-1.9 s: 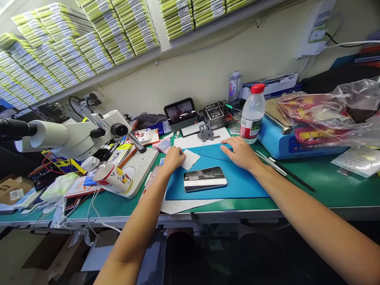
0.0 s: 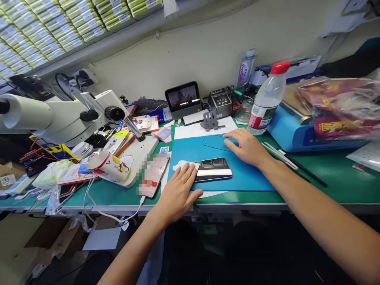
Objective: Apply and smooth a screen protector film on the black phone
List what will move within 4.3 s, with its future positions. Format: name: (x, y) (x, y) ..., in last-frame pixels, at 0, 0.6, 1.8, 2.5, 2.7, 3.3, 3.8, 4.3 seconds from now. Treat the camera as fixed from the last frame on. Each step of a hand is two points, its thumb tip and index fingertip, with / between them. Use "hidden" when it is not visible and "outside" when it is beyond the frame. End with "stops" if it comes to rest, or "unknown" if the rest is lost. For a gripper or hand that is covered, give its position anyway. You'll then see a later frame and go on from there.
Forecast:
white cleaning wipe: (185, 167) (186, 170) (214, 169) (201, 160) (182, 164) (186, 173) (214, 158) (186, 169)
left hand: (203, 189)/(200, 168) (199, 191)/(193, 170) (239, 196)/(228, 171) (226, 171)/(213, 156) (202, 174)/(195, 160) (207, 194)/(198, 173) (242, 174)/(227, 158) (202, 188)/(194, 170)
right hand: (226, 139)/(223, 138) (219, 180)/(211, 159) (224, 147)/(214, 151) (235, 146)/(216, 145) (230, 149)/(214, 149) (226, 151)/(211, 152) (232, 148)/(214, 149) (227, 150)/(213, 152)

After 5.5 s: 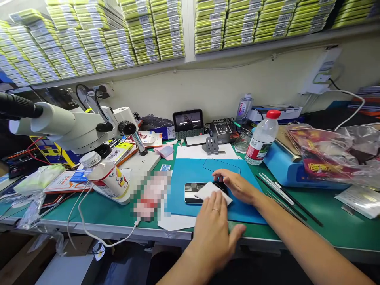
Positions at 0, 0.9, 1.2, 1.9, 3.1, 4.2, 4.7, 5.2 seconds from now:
white cleaning wipe: (213, 193) (195, 195) (209, 184) (181, 195) (197, 181) (219, 192) (188, 184) (184, 195)
left hand: (243, 224)/(224, 195) (218, 225)/(207, 199) (242, 206)/(226, 186) (192, 221)/(189, 199) (215, 196)/(208, 183) (250, 228)/(234, 201) (206, 201)/(198, 184) (201, 219)/(193, 197)

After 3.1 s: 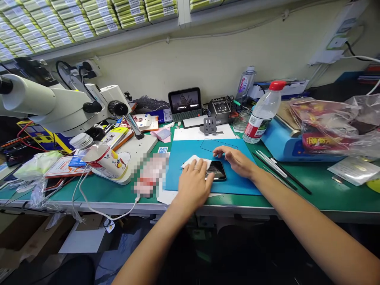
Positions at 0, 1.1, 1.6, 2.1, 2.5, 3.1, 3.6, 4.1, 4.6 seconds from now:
white cleaning wipe: (195, 162) (217, 171) (187, 165) (183, 175) (216, 167) (181, 168) (200, 169) (201, 160) (186, 172)
left hand: (213, 175)/(207, 164) (246, 201)/(231, 179) (204, 179)/(197, 165) (199, 195)/(192, 176) (252, 193)/(232, 171) (195, 187)/(188, 170) (222, 188)/(214, 170) (219, 172)/(210, 161) (198, 193)/(193, 174)
right hand: (228, 153)/(214, 157) (227, 153)/(212, 157) (226, 153)/(212, 157) (221, 155)/(210, 159) (227, 152)/(214, 159) (215, 168)/(212, 162) (221, 183)/(214, 163) stops

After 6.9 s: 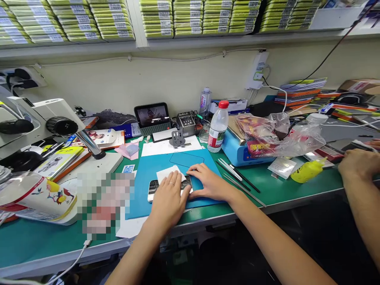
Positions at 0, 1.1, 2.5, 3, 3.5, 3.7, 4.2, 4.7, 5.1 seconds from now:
white cleaning wipe: (170, 174) (183, 177) (178, 178) (148, 189) (178, 179) (164, 177) (160, 190) (154, 180) (171, 186)
left hand: (188, 187)/(181, 174) (201, 193)/(193, 178) (199, 192)/(191, 175) (166, 212)/(160, 189) (214, 205)/(193, 177) (192, 193)/(176, 173) (190, 220)/(175, 191) (178, 193)/(166, 176) (201, 213)/(185, 185)
right hand: (187, 196)/(183, 176) (187, 195)/(182, 175) (197, 181)/(182, 169) (196, 178)/(181, 168) (198, 178)/(182, 168) (198, 177)/(181, 168) (197, 178)/(180, 168) (199, 175)/(182, 167) (195, 178)/(181, 169)

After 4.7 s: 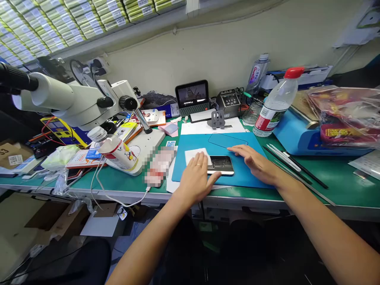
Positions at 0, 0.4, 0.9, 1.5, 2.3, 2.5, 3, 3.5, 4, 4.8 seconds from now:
white cleaning wipe: (197, 157) (214, 165) (189, 155) (208, 156) (204, 158) (192, 162) (194, 140) (200, 145) stops
clear black-edged screen protector: (228, 142) (228, 142) (228, 142) (228, 142) (228, 142) (228, 142) (228, 142) (226, 139) (238, 133) (219, 142)
left hand: (220, 171)/(206, 155) (246, 193)/(227, 167) (207, 172)/(197, 156) (229, 170)/(216, 155) (225, 171)/(213, 157) (203, 177)/(202, 166) (191, 136)/(191, 138) (212, 140)/(204, 134) (235, 132)/(226, 121) (208, 158)/(215, 140)
right hand: (248, 157)/(224, 148) (244, 159)/(222, 151) (243, 157)/(224, 149) (252, 157)/(225, 149) (249, 155)/(225, 149) (241, 154)/(228, 145) (230, 147)/(232, 131) (234, 143)/(238, 136) (242, 136)/(243, 130) (253, 140)/(231, 130)

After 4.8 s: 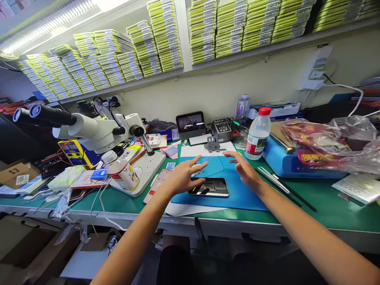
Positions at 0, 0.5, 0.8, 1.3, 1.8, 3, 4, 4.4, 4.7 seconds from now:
clear black-edged screen protector: (211, 165) (211, 172) (210, 175) (212, 165) (220, 163) (204, 183) (205, 183) stops
left hand: (203, 180)/(208, 164) (203, 187)/(206, 160) (204, 190)/(204, 160) (206, 178)/(199, 161) (206, 158)/(215, 154) (182, 178)/(186, 168) (193, 191)/(191, 174) stops
right hand: (237, 165)/(222, 155) (217, 186)/(214, 159) (215, 188)/(213, 169) (223, 173)/(222, 158) (235, 178)/(221, 156) (221, 195)/(218, 175) (217, 197)/(214, 178) stops

